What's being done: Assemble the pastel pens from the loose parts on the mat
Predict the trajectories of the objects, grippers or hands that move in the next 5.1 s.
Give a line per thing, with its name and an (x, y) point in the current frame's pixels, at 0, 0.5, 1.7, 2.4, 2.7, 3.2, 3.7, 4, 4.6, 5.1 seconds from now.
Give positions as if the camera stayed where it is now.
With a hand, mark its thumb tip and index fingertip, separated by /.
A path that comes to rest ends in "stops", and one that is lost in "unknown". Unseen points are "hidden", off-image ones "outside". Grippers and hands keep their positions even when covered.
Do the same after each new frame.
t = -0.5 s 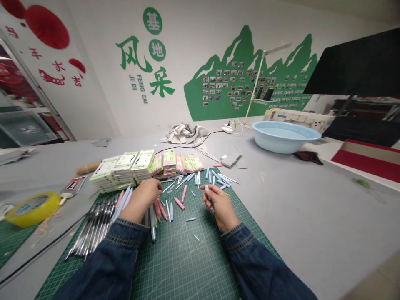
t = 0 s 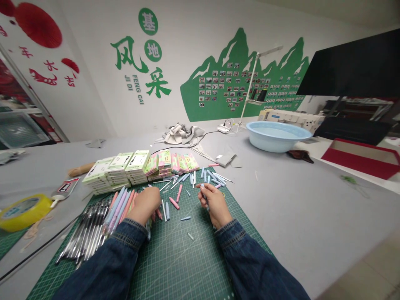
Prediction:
light blue pen barrel: (204, 197) (198, 197) (194, 195) (196, 193) (195, 191) (200, 190) (183, 207) (189, 203) (196, 195) (197, 192)
left hand: (161, 201)/(158, 202) (169, 191)/(167, 195) (177, 190)/(178, 188) (184, 196)/(182, 192) (183, 195)/(183, 192) (186, 195)/(184, 191) (169, 196)/(172, 191) (173, 197)/(176, 192) (169, 184)/(169, 186) (182, 193)/(184, 191)
right hand: (201, 187)/(198, 187) (193, 191)/(190, 191) (193, 189)/(188, 189) (188, 195)/(190, 196) (187, 195)/(189, 198) (191, 193)/(190, 190) (175, 211)/(176, 213) (180, 207)/(181, 209) (187, 197)/(187, 200) (187, 195)/(191, 198)

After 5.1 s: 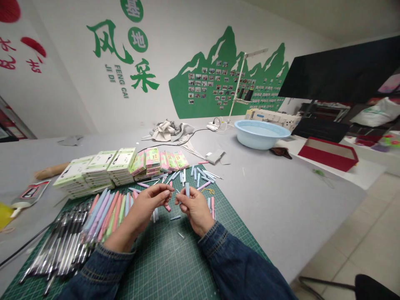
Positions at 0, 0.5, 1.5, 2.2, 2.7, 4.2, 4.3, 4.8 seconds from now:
light blue pen barrel: (188, 191) (186, 191) (186, 191) (184, 192) (178, 203) (177, 208) (177, 209) (182, 200)
left hand: (172, 192)/(174, 190) (170, 193)/(173, 191) (174, 201)/(177, 199) (171, 197)/(171, 192) (165, 188)/(168, 181) (174, 195)/(177, 191) (175, 195)/(178, 191) (136, 184)/(138, 184)
right hand: (178, 195)/(181, 197) (176, 197)/(179, 198) (177, 196)/(181, 196) (183, 189)/(179, 188) (175, 197)/(172, 196) (174, 199)/(172, 196) (176, 198)/(172, 196) (182, 191)/(178, 190)

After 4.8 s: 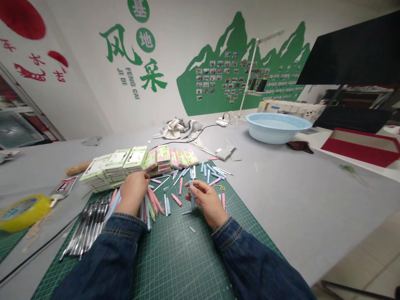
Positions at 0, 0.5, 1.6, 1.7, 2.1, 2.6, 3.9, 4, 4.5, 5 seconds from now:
light blue pen barrel: (192, 196) (195, 193) (194, 194) (194, 196) (191, 197) (186, 201) (186, 204) (186, 204) (183, 202) (181, 205)
white pen refill: hidden hidden hidden hidden (165, 208) (169, 178) (176, 183) (176, 183) (177, 182) (176, 186)
left hand: (148, 180)/(150, 180) (149, 181)/(151, 182) (164, 194)/(162, 193) (164, 193)/(162, 193) (165, 193)/(164, 194) (163, 171)/(161, 170) (176, 177)/(173, 174) (176, 177)/(173, 175) (177, 177)/(177, 174) (179, 178)/(179, 180)
right hand: (191, 187)/(187, 186) (194, 184)/(191, 182) (192, 186)/(190, 184) (192, 187)/(189, 185) (190, 189)/(187, 187) (182, 196)/(179, 194) (184, 196)/(179, 194) (184, 196)/(179, 195) (183, 199)/(179, 193) (178, 205)/(177, 197)

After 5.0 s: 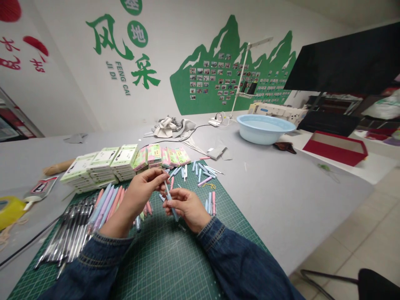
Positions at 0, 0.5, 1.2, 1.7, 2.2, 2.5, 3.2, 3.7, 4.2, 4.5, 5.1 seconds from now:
light blue pen barrel: (171, 203) (172, 208) (201, 183) (203, 182) (199, 185) (192, 185) (181, 187) (179, 188) (181, 198) (182, 200) (187, 204)
white pen refill: (166, 184) (165, 186) (155, 183) (155, 183) (155, 183) hidden hidden hidden hidden hidden hidden
white pen refill: hidden hidden hidden hidden (181, 175) (177, 177) (171, 173) (174, 176) (173, 183) (174, 183) (161, 207)
left hand: (170, 177)/(169, 179) (163, 171)/(164, 173) (183, 177)/(184, 178) (186, 176)/(183, 176) (183, 180)/(181, 184) (181, 181)/(180, 180) (177, 175)/(176, 178) (174, 171)/(176, 174) (174, 175)/(173, 180) (170, 173)/(168, 179) (166, 192)/(161, 198)
right hand: (168, 203)/(167, 196) (168, 206)/(165, 200) (200, 176)/(201, 172) (201, 175)/(203, 171) (200, 174)/(199, 171) (193, 179)/(193, 173) (179, 191)/(179, 184) (178, 192)/(182, 185) (178, 192)/(178, 187) (177, 194)/(178, 190) (183, 194)/(185, 192)

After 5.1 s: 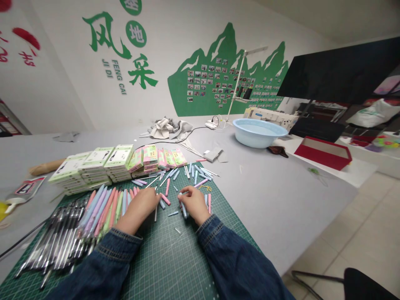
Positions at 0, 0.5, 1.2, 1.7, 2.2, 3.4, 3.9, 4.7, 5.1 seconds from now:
light blue pen barrel: (183, 207) (182, 197) (175, 185) (173, 187) (167, 178) (187, 176) (171, 181) (173, 191) (186, 188)
small blue pen clip piece: (173, 214) (173, 214) (173, 214) (173, 214) (173, 214) (179, 208) (182, 202) hidden hidden
left hand: (161, 194)/(156, 201) (183, 200)/(187, 197) (168, 178)/(170, 178) (166, 180)/(169, 178) (162, 176)/(161, 176) (192, 174)/(188, 178) (172, 179)/(172, 183) (177, 199)/(173, 202) (183, 199)/(185, 197)
right hand: (179, 196)/(181, 194) (184, 187)/(189, 190) (185, 189)/(185, 189) (180, 193)/(183, 190) (187, 190)/(189, 188) (183, 200)/(187, 199) (184, 187)/(188, 187) (189, 195)/(186, 192) (185, 188)/(184, 185)

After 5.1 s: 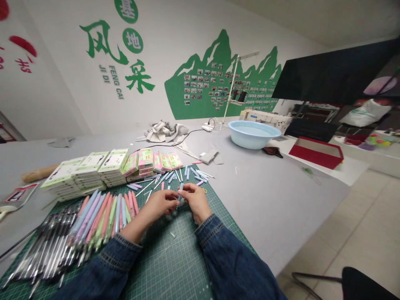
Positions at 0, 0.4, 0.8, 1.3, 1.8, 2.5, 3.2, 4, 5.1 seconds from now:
light blue pen barrel: (181, 191) (186, 189) (187, 186) (186, 185) (181, 187) (177, 192) (179, 188) (178, 189) (172, 193)
left hand: (178, 202)/(180, 200) (176, 175)/(175, 175) (174, 177)/(172, 176) (174, 176)/(177, 175) (176, 186)/(182, 177) (175, 186)/(176, 186) (140, 186)/(139, 185) (144, 187)/(141, 185) (169, 178)/(168, 182)
right hand: (179, 191)/(179, 188) (186, 185)/(186, 185) (185, 186)/(183, 182) (184, 186)/(183, 182) (178, 189)/(179, 187) (175, 191)/(174, 189) (177, 190)/(176, 187) (177, 190)/(176, 188) (170, 197)/(170, 193)

